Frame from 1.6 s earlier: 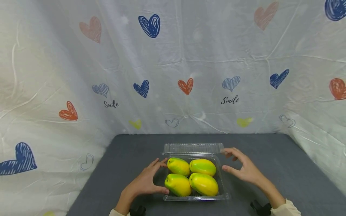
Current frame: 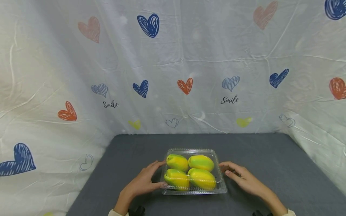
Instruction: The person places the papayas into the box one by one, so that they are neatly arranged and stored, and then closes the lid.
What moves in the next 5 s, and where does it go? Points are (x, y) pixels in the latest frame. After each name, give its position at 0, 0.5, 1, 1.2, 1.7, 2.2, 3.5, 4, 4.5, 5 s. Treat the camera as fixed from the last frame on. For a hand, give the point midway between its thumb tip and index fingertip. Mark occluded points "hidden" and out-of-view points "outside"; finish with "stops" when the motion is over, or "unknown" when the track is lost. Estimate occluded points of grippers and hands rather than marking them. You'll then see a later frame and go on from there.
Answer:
clear plastic clamshell box: (193, 172) (193, 172) (193, 172) (192, 172) (192, 172) (192, 172) (192, 166) stops
left hand: (165, 172) (158, 162) (164, 170) (162, 170) (164, 172) (164, 173) (166, 173) (167, 182) stops
right hand: (221, 169) (220, 170) (220, 177) (219, 177) (219, 176) (219, 176) (220, 183) stops

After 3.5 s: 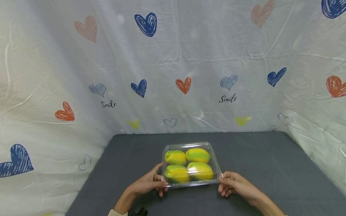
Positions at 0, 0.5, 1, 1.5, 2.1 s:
left hand: (165, 172) (165, 182) (165, 184) (164, 182) (164, 177)

